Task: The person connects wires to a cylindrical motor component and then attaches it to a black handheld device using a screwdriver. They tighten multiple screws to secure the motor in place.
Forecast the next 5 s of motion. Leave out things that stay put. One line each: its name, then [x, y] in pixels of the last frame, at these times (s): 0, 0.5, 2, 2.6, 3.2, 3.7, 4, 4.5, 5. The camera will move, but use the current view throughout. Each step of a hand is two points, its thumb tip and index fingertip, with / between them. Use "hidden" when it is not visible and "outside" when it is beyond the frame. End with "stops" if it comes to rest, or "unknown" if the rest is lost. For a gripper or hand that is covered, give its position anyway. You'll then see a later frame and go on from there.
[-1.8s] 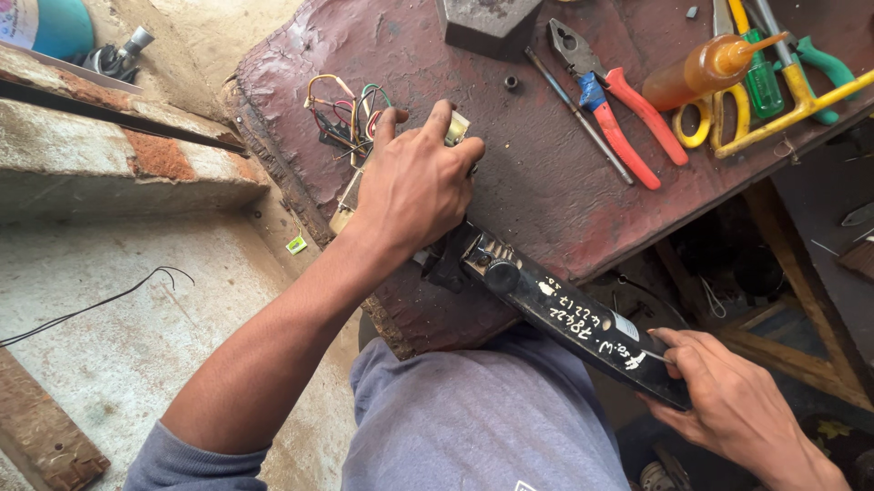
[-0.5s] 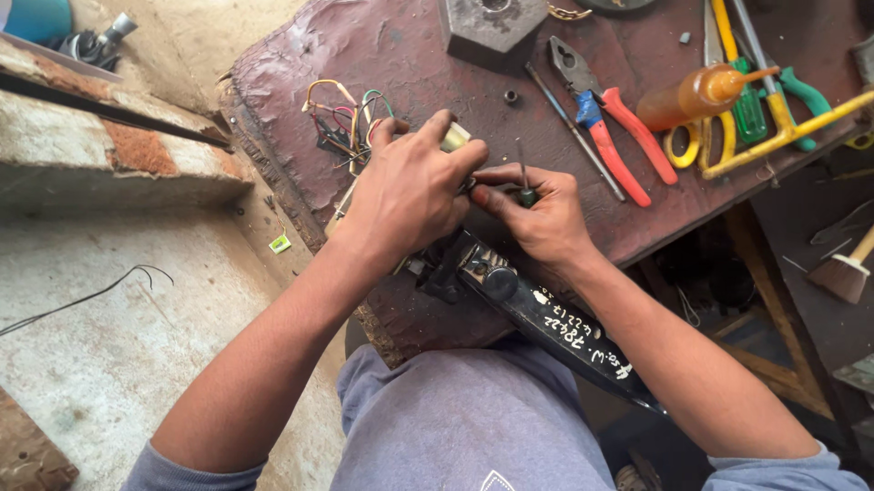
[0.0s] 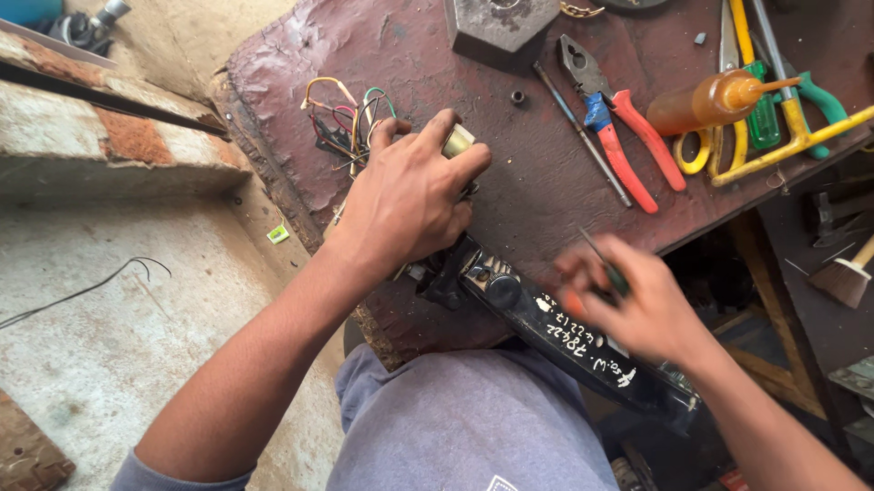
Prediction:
small green-handled screwdriver: [610, 270] hidden [534, 222] [532, 212] [531, 210] [522, 231] [519, 216] [519, 217] [518, 225]
left hand: [462, 210]/[476, 161] [467, 209]/[479, 160] [479, 193]/[475, 165] [482, 190]/[478, 164] [479, 189]/[487, 125] [474, 189]/[475, 126] [475, 191]/[479, 132] [475, 192]/[469, 139] [473, 192]/[466, 141]
right hand: [571, 302]/[574, 269] [614, 400]/[659, 384] [517, 218]/[513, 193] [522, 209]/[514, 192] [513, 211]/[528, 201] [508, 222]/[503, 213] [527, 224]/[517, 202] [510, 220]/[506, 194] [511, 210]/[507, 214]

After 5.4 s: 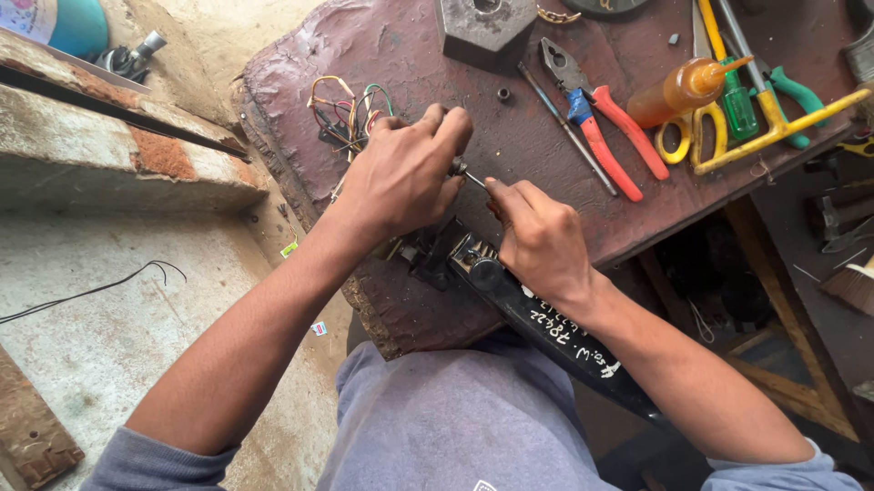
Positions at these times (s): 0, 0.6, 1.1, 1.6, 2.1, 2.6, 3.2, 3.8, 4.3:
small green-handled screwdriver: [500, 199] [502, 195] [501, 204] [503, 201] [508, 204] [507, 211] [509, 203] [507, 201] [518, 205]
left hand: [458, 182]/[453, 138] [459, 180]/[447, 132] [447, 189]/[476, 145] [446, 190]/[463, 123] [433, 179]/[458, 116] [439, 178]/[460, 121] [455, 185]/[444, 109] [451, 184]/[447, 112] [443, 202]/[466, 136]
right hand: [510, 214]/[489, 184] [512, 201]/[496, 178] [495, 194]/[492, 190] [497, 203]/[500, 197] [503, 206]/[495, 186] [499, 202]/[493, 197] [501, 209]/[509, 209] [500, 208]/[500, 191] [501, 215]/[508, 213]

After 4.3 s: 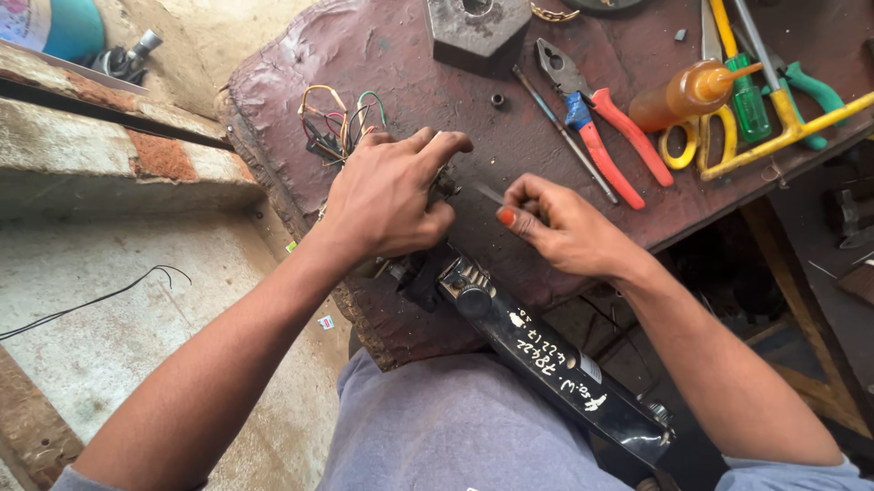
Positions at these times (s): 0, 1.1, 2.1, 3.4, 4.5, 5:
small green-handled screwdriver: [516, 209] hidden [515, 193] [506, 232] [506, 224] [507, 223]
left hand: [438, 208]/[459, 140] [440, 199]/[461, 162] [454, 196]/[428, 160] [458, 196]/[437, 125] stops
right hand: [499, 219]/[506, 216] [574, 432]/[618, 389] [478, 183]/[470, 169] [498, 237]/[493, 211] [497, 227]/[491, 202] [498, 226]/[496, 207]

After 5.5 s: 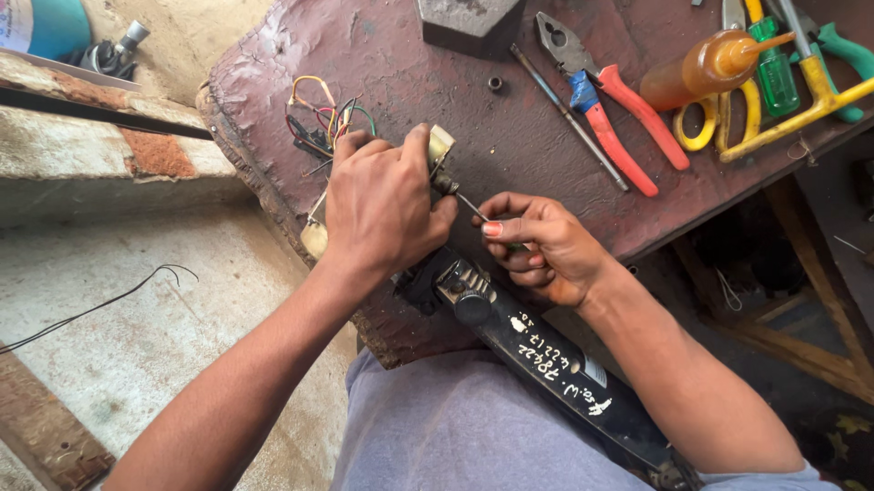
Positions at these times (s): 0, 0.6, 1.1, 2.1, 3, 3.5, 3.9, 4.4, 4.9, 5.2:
small green-handled screwdriver: [504, 233] [499, 230] [502, 228] [488, 236] [482, 238] [487, 239] [490, 234] stops
left hand: [447, 201]/[419, 127] [443, 209]/[413, 127] [442, 214]/[459, 142] [438, 207]/[429, 122] [440, 206]/[429, 118] [441, 207]/[433, 120] [446, 204]/[450, 166] [444, 203]/[442, 169] [444, 204]/[443, 168] [435, 205]/[438, 175]
right hand: [497, 218]/[484, 213] [482, 221]/[473, 212] [480, 229]/[479, 226] [477, 240]/[469, 212] [476, 236]/[463, 211] [477, 235]/[465, 213] [478, 229]/[466, 215] [474, 230]/[467, 207] [485, 236]/[466, 199] [490, 236]/[473, 203]

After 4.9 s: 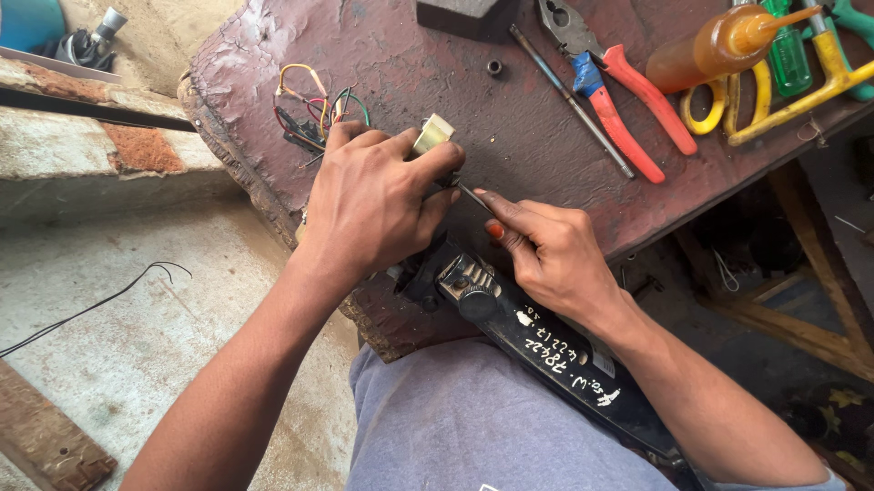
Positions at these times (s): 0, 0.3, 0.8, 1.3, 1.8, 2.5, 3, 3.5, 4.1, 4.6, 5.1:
small green-handled screwdriver: [505, 224] [500, 222] [510, 212] [503, 216] [511, 219] [512, 225] [500, 210] [506, 210] [508, 210] [524, 199] [514, 209]
black cable with colored wire ends: [347, 106] [347, 106] [347, 106] [347, 106] [347, 106] [347, 106] [347, 106] [347, 106] [347, 106] [347, 106] [346, 139]
left hand: [453, 196]/[451, 157] [444, 198]/[447, 165] [443, 194]/[443, 162] [444, 200]/[450, 155] [455, 202]/[443, 114] [450, 199]/[439, 102] [444, 199]/[439, 91] [444, 191]/[424, 88] [446, 190]/[427, 94] [335, 152]/[305, 115] [282, 299]/[277, 288]
right hand: [496, 229]/[476, 189] [501, 229]/[483, 194] [498, 206]/[485, 192] [514, 223]/[491, 193] [506, 228]/[483, 207] [504, 213]/[494, 209] [502, 205]/[488, 188] [499, 207]/[486, 182] [500, 190]/[486, 186] [521, 193]/[516, 171] [361, 137]/[344, 112]

